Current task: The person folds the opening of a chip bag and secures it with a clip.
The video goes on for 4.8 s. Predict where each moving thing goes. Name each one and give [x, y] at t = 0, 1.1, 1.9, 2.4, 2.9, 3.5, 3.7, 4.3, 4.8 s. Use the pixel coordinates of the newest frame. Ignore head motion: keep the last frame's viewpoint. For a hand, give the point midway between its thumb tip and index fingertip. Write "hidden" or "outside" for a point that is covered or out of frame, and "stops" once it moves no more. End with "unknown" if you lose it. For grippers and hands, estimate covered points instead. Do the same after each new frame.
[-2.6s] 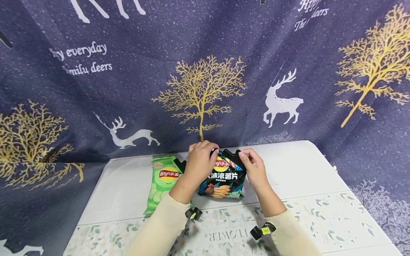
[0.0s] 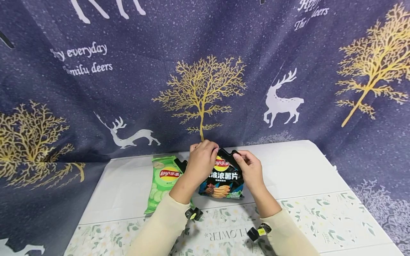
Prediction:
left hand: [218, 150] [205, 140] [198, 157] [200, 165] [199, 168] [200, 169] [201, 170] stops

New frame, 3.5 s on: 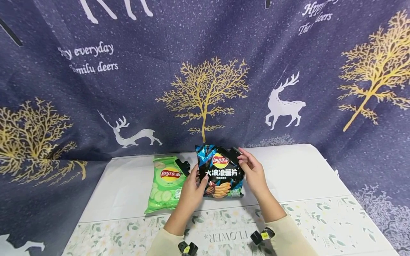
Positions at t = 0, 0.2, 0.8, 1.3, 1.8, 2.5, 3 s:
left hand: [202, 169] [202, 170] [203, 172] [204, 173] [205, 175] [207, 177] [207, 178]
right hand: [239, 155] [239, 156] [237, 156] [236, 161] [235, 163] [237, 166] [236, 169]

